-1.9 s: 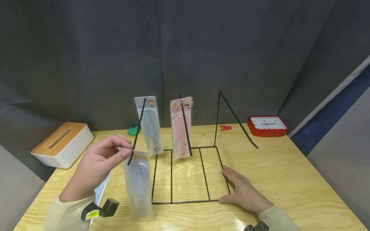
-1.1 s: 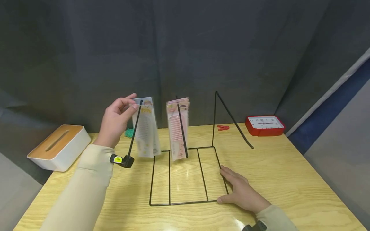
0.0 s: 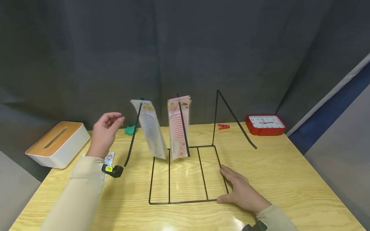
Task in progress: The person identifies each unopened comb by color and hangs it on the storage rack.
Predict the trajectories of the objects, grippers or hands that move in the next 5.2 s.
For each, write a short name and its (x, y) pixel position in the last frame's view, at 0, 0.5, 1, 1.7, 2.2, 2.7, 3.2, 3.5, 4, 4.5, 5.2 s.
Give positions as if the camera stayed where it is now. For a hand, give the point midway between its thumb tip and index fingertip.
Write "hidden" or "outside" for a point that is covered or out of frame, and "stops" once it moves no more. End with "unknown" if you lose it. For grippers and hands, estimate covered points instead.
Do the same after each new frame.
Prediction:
packaged light blue comb: (109, 160) (109, 160) (100, 183) (101, 185) (103, 189) (114, 187) (129, 190) (134, 189) (145, 178) (144, 158) (146, 135)
left hand: (129, 117) (115, 148) (118, 154) (113, 148) (108, 151) (115, 162) (126, 162) (130, 157) (134, 150) (137, 130) (141, 110)

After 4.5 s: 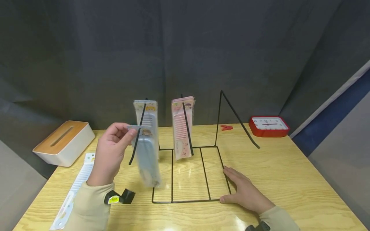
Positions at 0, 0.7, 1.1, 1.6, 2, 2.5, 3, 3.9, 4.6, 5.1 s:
packaged light blue comb: (147, 157) (150, 134) (150, 129) stops
packaged blue comb with yellow label: (75, 189) (75, 189) (75, 189) (75, 189) (75, 189) (87, 183) (93, 193) (117, 196) (133, 195) (141, 192)
left hand: (141, 130) (146, 110) (135, 117) (104, 140) (95, 153) (102, 159) (111, 155) (129, 163) (137, 161) (139, 158)

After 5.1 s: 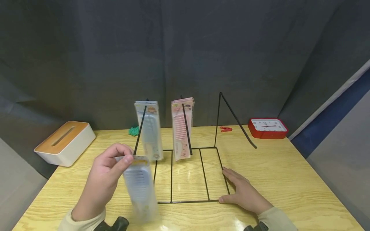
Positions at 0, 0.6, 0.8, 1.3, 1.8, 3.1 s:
packaged blue comb with yellow label: (140, 188) (147, 168) (148, 159) (148, 144) (155, 133) (156, 134)
left hand: (139, 157) (145, 137) (146, 129) (148, 113) (147, 103) (151, 103)

